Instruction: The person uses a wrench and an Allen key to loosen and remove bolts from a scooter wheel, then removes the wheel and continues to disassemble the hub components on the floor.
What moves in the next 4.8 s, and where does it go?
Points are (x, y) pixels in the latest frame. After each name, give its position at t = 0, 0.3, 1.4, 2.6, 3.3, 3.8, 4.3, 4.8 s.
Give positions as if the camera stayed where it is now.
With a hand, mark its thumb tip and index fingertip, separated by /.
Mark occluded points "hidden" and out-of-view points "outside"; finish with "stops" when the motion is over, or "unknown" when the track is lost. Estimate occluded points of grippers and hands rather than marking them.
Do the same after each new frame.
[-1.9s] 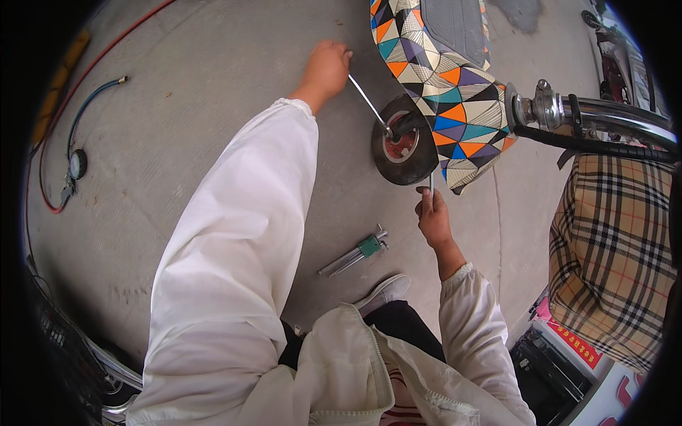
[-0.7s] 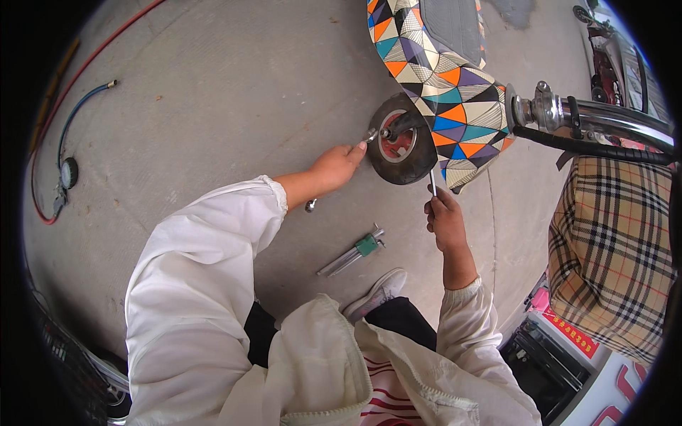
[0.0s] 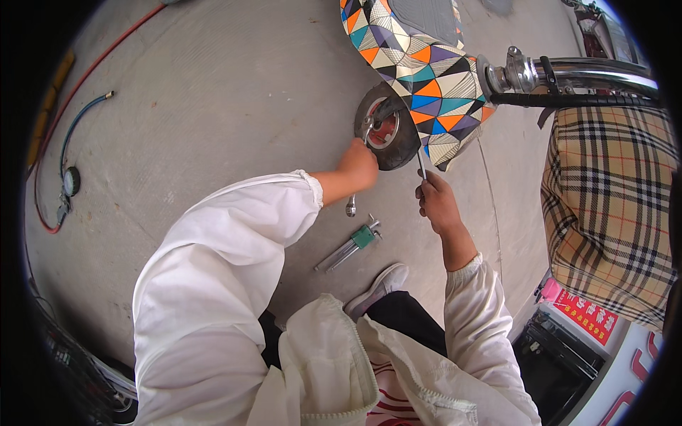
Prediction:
silver combination wrench: (359, 163) (354, 158) (374, 129) (352, 149) (358, 148) (383, 158) (368, 138) (339, 149)
large silver Allen key: (423, 170) (422, 175) (389, 167) (428, 174) (425, 175) (389, 167) (395, 168) (425, 175)
left hand: (368, 148)/(360, 152) (358, 155)/(354, 168) (377, 116)/(377, 117) (355, 155)/(347, 141) (362, 159)/(351, 134) (378, 135)/(382, 135) (372, 122)/(372, 125) (341, 157)/(335, 147)
right hand: (425, 182)/(416, 181) (419, 176)/(411, 182) (388, 159)/(383, 167) (429, 163)/(414, 174) (426, 165)/(411, 175) (386, 166)/(383, 178) (391, 170)/(386, 181) (424, 168)/(413, 182)

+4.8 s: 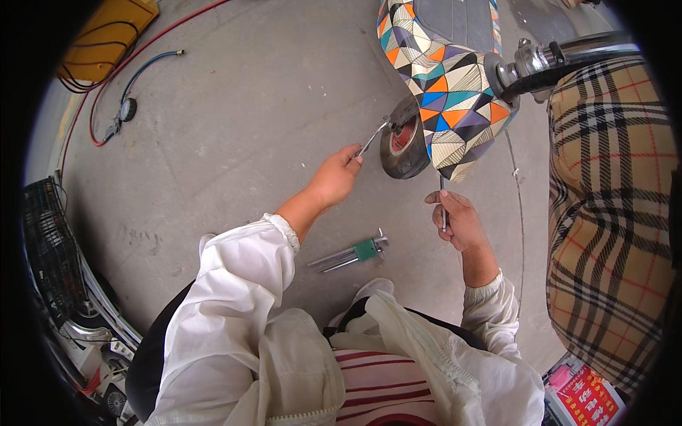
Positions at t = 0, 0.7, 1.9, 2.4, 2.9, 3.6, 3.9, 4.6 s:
silver combination wrench: (361, 150) (370, 156) (360, 151) (366, 153) (387, 162) (365, 154) (364, 155) (390, 165)
large silver Allen key: (443, 198) (449, 196) (439, 197) (455, 197) (416, 189) (465, 199) (462, 200) (414, 190)
left hand: (360, 157)/(359, 149) (369, 165)/(367, 153) (358, 158)/(358, 154) (364, 159)/(363, 151) (389, 151)/(395, 154) (365, 159)/(363, 154) (363, 161)/(362, 155) (393, 147)/(392, 148)
right hand: (443, 190)/(429, 203) (451, 186)/(435, 199) (439, 193)/(425, 207) (456, 186)/(439, 198) (408, 192)/(403, 203) (467, 180)/(447, 194) (464, 180)/(445, 193) (407, 191)/(403, 201)

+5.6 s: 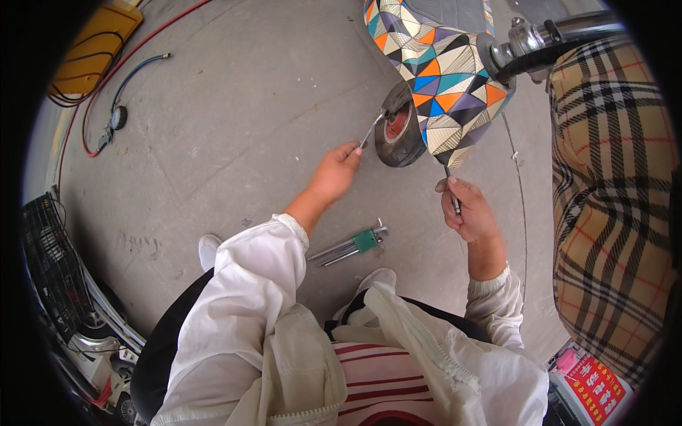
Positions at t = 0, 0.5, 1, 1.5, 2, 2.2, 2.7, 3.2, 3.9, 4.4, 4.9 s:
silver combination wrench: (362, 144) (352, 128) (356, 147) (377, 157) (329, 151) (346, 123) hidden hidden hidden hidden (321, 158)
large silver Allen key: (451, 185) (419, 177) (468, 186) (421, 183) (429, 187) (432, 189) (426, 187) (430, 186) (433, 188) (433, 186) (429, 195)
left hand: (360, 150)/(364, 147) (358, 135)/(364, 138) (354, 153)/(354, 148) (380, 145)/(390, 147) (329, 161)/(320, 154) (354, 127)/(343, 120) (377, 107)/(366, 114) (385, 104)/(374, 120) (390, 103)/(384, 112) (364, 116)/(352, 108) (407, 140)/(377, 112)
right hand: (455, 176)/(440, 190) (409, 183)/(403, 198) (469, 168)/(454, 184) (412, 189)/(409, 204) (428, 174)/(421, 192) (432, 174)/(426, 193) (426, 174)/(420, 192) (428, 175)/(424, 193) (432, 175)/(427, 192) (432, 176)/(426, 192) (428, 198)/(420, 214)

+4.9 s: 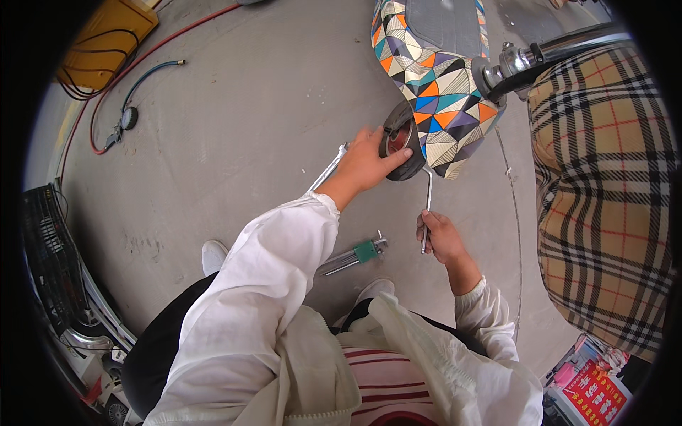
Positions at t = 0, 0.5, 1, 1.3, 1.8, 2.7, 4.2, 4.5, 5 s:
large silver Allen key: (428, 208) (410, 221) (383, 154) (377, 114) (372, 120) (393, 138) (393, 227) stops
left hand: (409, 155)/(381, 129) (406, 155)/(379, 132) (307, 168)/(298, 168) (318, 162)/(310, 164) (318, 158)/(311, 161) (299, 153)/(295, 161) (353, 123)/(354, 127) (374, 117)/(381, 118) (372, 112)/(371, 113)
right hand: (427, 211)/(419, 226) (414, 236)/(416, 242) (405, 176)/(415, 178) (413, 143)/(415, 142) (420, 153)/(422, 154) (416, 156)/(421, 157) (414, 168)/(410, 173) (424, 141)/(419, 138) (426, 136)/(417, 135)

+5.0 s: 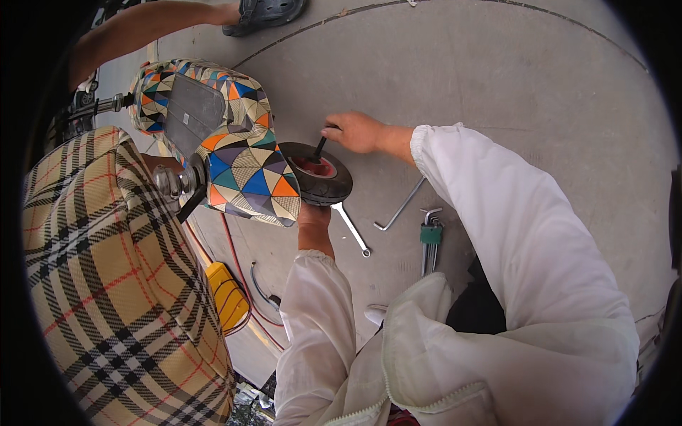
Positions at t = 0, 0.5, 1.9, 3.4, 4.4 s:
scooter wheel with red hub: (314, 174) (315, 171) (358, 246) (364, 287) (431, 245)
long black axle bolt: (321, 145) (368, 84) (402, 129) stops
left hand: (298, 178)/(307, 167) (298, 175)/(307, 163) (343, 237)/(355, 223) (345, 274)/(357, 258) (425, 234)/(430, 213)
right hand: (322, 133)/(329, 132) (377, 76)/(380, 73) (381, 286)/(379, 255) (356, 241)/(354, 229) (452, 295)/(457, 248)

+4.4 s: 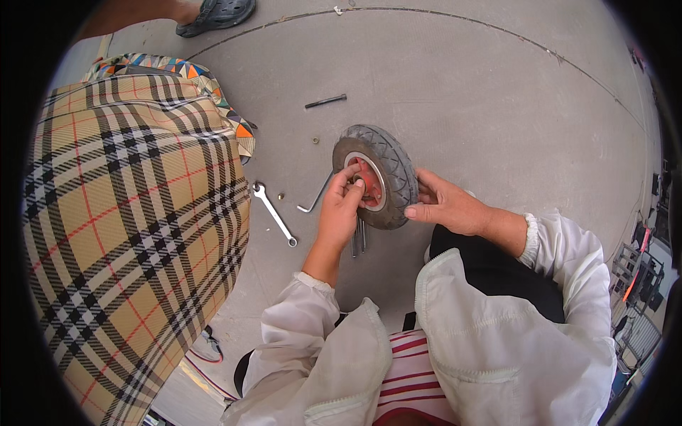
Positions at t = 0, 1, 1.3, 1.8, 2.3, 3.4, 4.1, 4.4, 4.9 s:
scooter wheel with red hub: (373, 177) (360, 175) (368, 172) (360, 212) (334, 255) (339, 224) (344, 213) (345, 212) (340, 218)
Allen key set in green holder: (359, 237) (359, 237) (359, 237) (359, 237) (359, 237) (370, 184) (377, 173) (378, 173) (371, 174)
left hand: (362, 182)/(362, 167) (342, 178)/(334, 177) (351, 175)/(341, 174) (357, 224)/(339, 226) (325, 274)/(312, 271) (321, 251)/(311, 237) (329, 250)/(316, 229) (329, 247)/(316, 229) (327, 245)/(313, 233)
right hand: (408, 209)/(397, 181) (396, 129)/(394, 129) (381, 140)/(380, 131) (347, 137)/(335, 131) (346, 169)/(339, 167) (376, 181)/(374, 173) (381, 175)/(378, 166) (387, 179)/(380, 167) (382, 170)/(373, 160)

